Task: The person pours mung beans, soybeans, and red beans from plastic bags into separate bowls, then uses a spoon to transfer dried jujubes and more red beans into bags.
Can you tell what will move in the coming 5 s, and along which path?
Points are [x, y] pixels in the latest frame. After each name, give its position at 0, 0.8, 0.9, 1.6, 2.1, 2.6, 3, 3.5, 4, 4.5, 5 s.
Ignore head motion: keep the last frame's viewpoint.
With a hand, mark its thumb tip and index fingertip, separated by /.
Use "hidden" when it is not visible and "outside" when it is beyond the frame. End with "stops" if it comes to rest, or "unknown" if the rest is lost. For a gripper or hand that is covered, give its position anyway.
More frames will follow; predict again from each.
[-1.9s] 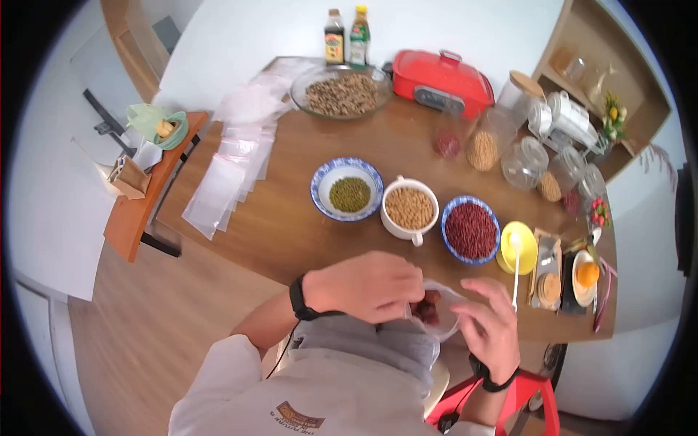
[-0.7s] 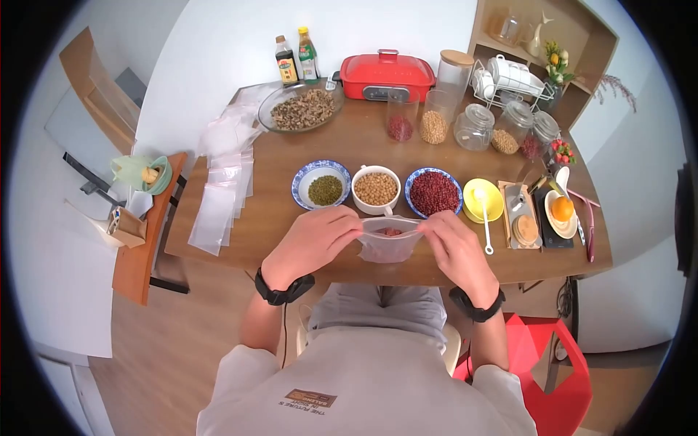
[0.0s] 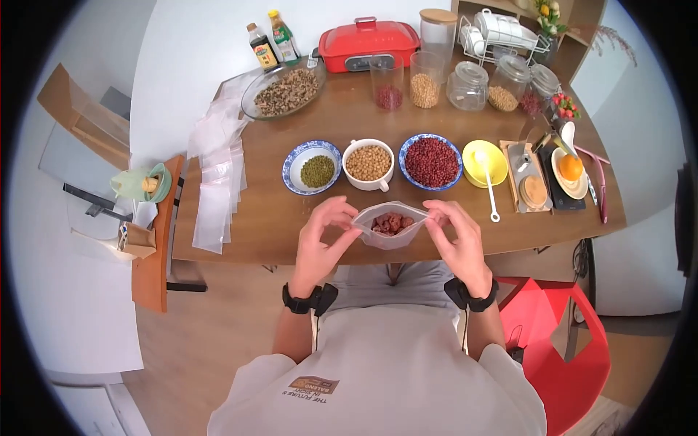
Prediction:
clear zip bag of dried jujubes: [390, 226] [392, 232] [392, 232] [391, 238] [382, 247] [380, 247] [385, 248] [385, 246] [387, 249] stops
left hand: [358, 230]/[356, 215] [369, 237]/[366, 227] [367, 236]/[365, 227] [359, 247]/[365, 236] [356, 249]/[357, 239] [352, 248]/[353, 238] [352, 251]/[359, 239] [360, 256]/[361, 241] [364, 258]/[366, 245] [372, 269]/[374, 250] [368, 271]/[368, 259]
right hand: [429, 222]/[427, 203] [419, 234]/[418, 222] [421, 234]/[419, 222] [424, 243]/[422, 229] [410, 242]/[411, 232] [410, 242]/[412, 233] [414, 262]/[410, 236] [406, 258]/[403, 244] [416, 258]/[413, 246] [409, 261]/[405, 249] [406, 265]/[404, 253]

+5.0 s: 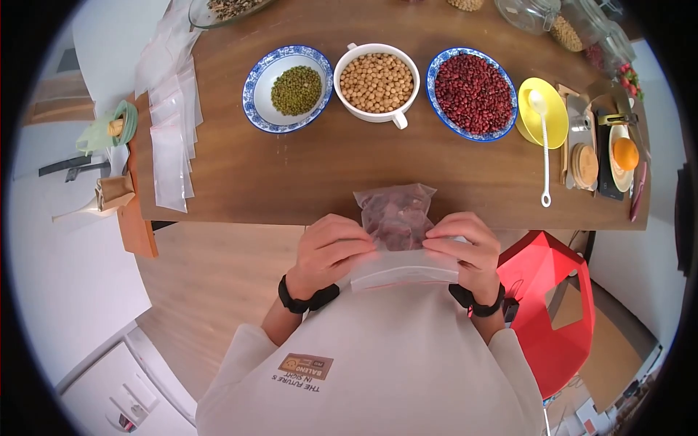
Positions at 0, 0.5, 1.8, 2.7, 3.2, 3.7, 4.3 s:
clear zip bag of dried jujubes: [399, 234] [397, 224] [394, 224] stops
left hand: [372, 256]/[373, 244] [371, 247]/[373, 234] [363, 234]/[361, 245] [365, 230]/[361, 240] [373, 240]/[359, 246] [375, 242]/[372, 243] [377, 246]/[375, 244]
right hand: [425, 255]/[426, 243] [430, 241]/[428, 229] [434, 224]/[434, 238] [435, 219]/[430, 239] [420, 238]/[425, 243] [421, 241]/[421, 245] [410, 247]/[408, 238]

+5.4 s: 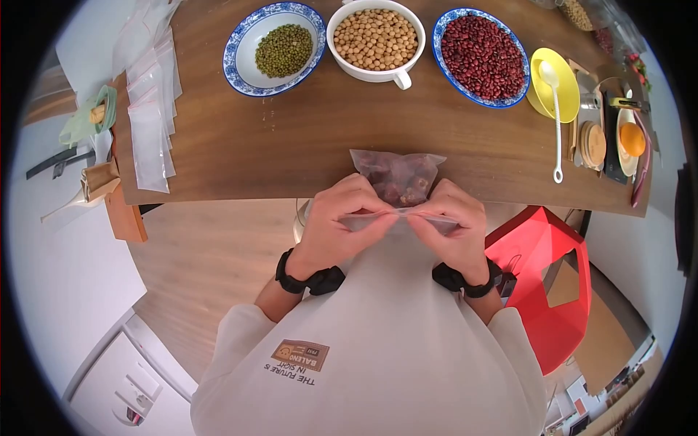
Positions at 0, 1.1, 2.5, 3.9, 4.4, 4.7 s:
clear zip bag of dried jujubes: [398, 185] [398, 185] [398, 186] [216, 168] [154, 52] [190, 14]
left hand: [390, 221]/[387, 214] [392, 220]/[393, 213] [361, 219]/[361, 211] [150, 193]/[159, 189] [106, 67]/[117, 58] [153, 10]/[163, 6]
right hand: [410, 220]/[411, 210] [408, 221]/[411, 214] [429, 227]/[430, 216] [464, 175]/[442, 182] [476, 177]/[453, 184] [471, 178]/[452, 182]

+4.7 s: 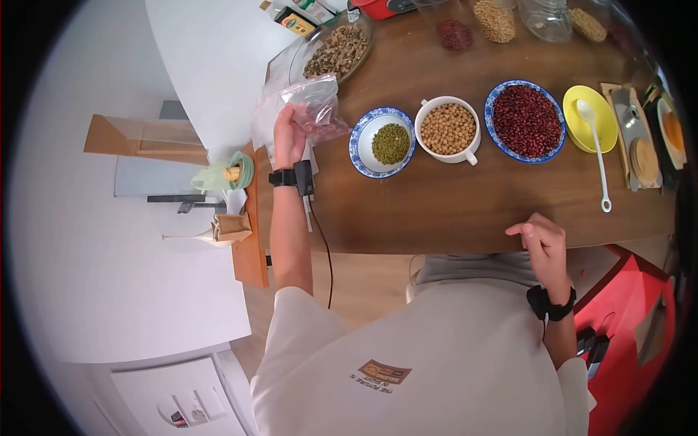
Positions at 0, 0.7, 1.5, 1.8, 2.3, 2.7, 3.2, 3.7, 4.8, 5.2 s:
clear zip bag of dried jujubes: [316, 110] [320, 99] [325, 96] [323, 97] [323, 95] [325, 105] stops
left hand: [288, 105]/[295, 104] [346, 110]/[302, 100] [341, 105]/[309, 94] [337, 106]/[306, 98] [342, 108]/[316, 92] [334, 119]/[308, 103] [365, 214]/[368, 227] [458, 219]/[437, 238] [456, 220]/[441, 240] [454, 220]/[442, 240]
right hand: [525, 224]/[513, 231] [523, 223]/[513, 230] [524, 224]/[515, 230] [525, 224]/[515, 229] [524, 224]/[514, 229] [524, 224]/[515, 229] [521, 222]/[511, 231] [499, 214]/[515, 233] [506, 218]/[517, 239] [506, 216]/[516, 236]

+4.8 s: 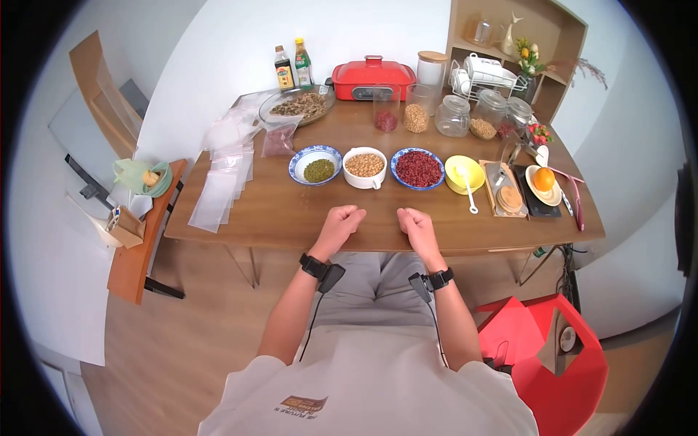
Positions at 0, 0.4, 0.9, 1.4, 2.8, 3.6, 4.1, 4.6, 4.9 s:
clear zip bag: [212, 202] [212, 202] [212, 202] [212, 202] [333, 253] [353, 254] [375, 265] [366, 263] [360, 261]
left hand: [363, 211]/[350, 225] [362, 211]/[351, 226] [367, 215]/[347, 225] [263, 183]/[258, 186] [357, 223]/[358, 218] [375, 237]/[378, 233] [345, 249]/[359, 198] [345, 243]/[355, 193] [361, 245]/[374, 194]
right hand: [400, 210]/[408, 228] [400, 211]/[407, 228] [398, 215]/[407, 229] [394, 217]/[404, 229] [371, 237]/[372, 219] [381, 260]/[381, 243] [380, 253]/[372, 228] [378, 246]/[374, 213] [371, 244]/[360, 216]

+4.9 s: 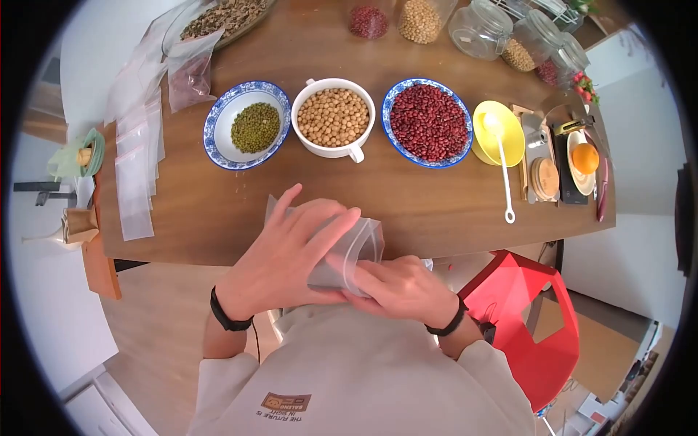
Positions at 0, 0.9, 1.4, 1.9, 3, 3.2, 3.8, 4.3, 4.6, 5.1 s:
clear zip bag: [336, 249] [310, 232] [294, 229] [293, 227] [301, 229] [304, 228] [318, 224] [319, 223] [325, 222] hidden
blue-and-white bowl of red beans: [428, 122] [428, 122] [426, 122] [421, 168] [389, 205] stops
long white plastic spoon: [503, 163] [503, 163] [503, 163] [503, 163] [503, 163] [503, 163] [520, 176] [451, 234] [457, 225] [406, 252]
left hand: [339, 294]/[357, 215] [305, 262]/[314, 187] [290, 258]/[285, 177] [291, 255]/[288, 173] [322, 258]/[327, 162] [328, 258]/[331, 159] [339, 263]/[345, 166] stops
right hand: [354, 286]/[333, 256] [450, 182]/[421, 198] [450, 153]/[435, 175] [446, 203]/[438, 238] [473, 232]/[473, 225] [488, 216]/[506, 192] [541, 198]/[528, 185] [478, 261]/[466, 252] [497, 246]/[474, 237] [443, 277]/[428, 261]

